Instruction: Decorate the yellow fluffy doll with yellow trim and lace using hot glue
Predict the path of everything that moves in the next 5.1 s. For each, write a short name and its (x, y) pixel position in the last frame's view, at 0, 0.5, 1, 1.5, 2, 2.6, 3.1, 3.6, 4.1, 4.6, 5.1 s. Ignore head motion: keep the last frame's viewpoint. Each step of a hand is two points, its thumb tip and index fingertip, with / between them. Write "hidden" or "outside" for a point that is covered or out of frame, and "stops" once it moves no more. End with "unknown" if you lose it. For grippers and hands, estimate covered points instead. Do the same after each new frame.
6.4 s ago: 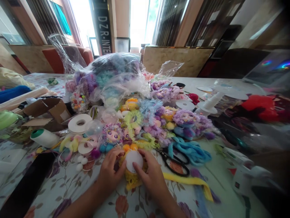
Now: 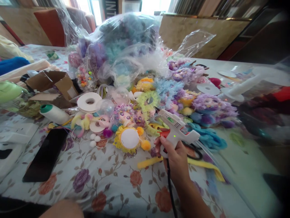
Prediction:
yellow fluffy doll with white round base: (130, 139) (130, 139) (130, 139) (132, 146) (136, 135) (138, 138) (134, 136) (132, 142) (132, 142) (132, 142) (131, 139)
white hot glue gun: (177, 131) (176, 131) (177, 130) (171, 137) (190, 140) (174, 141) (169, 141) stops
right hand: (161, 136)/(162, 133) (161, 136)/(161, 136) (161, 137)/(161, 136) (154, 142)/(152, 138) (163, 142)/(164, 134) (156, 146)/(153, 143) (155, 149)/(149, 147) (155, 148)/(151, 146) (156, 147)/(151, 142) stops

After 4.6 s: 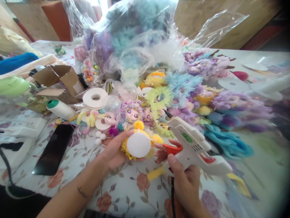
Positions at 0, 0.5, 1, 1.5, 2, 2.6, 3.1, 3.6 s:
yellow fluffy doll with white round base: (139, 142) (139, 139) (135, 139) (135, 139) (137, 138) (135, 133) (136, 139) (132, 133)
white hot glue gun: (194, 149) (193, 149) (190, 148) (197, 149) (195, 149) (190, 149) (192, 151) (178, 151)
left hand: (134, 132)/(139, 132) (137, 133)/(140, 134) (129, 127)/(137, 129) (129, 127)/(138, 131) (130, 127)/(137, 128) (135, 130)/(137, 126) (134, 130)/(138, 130) (130, 125)/(134, 125)
right hand: (170, 153)/(163, 145) (168, 153)/(164, 144) (169, 151)/(164, 143) (173, 152)/(167, 145) (171, 153)/(167, 143) (166, 153)/(162, 144) (167, 152)/(163, 143) (159, 159)/(154, 153)

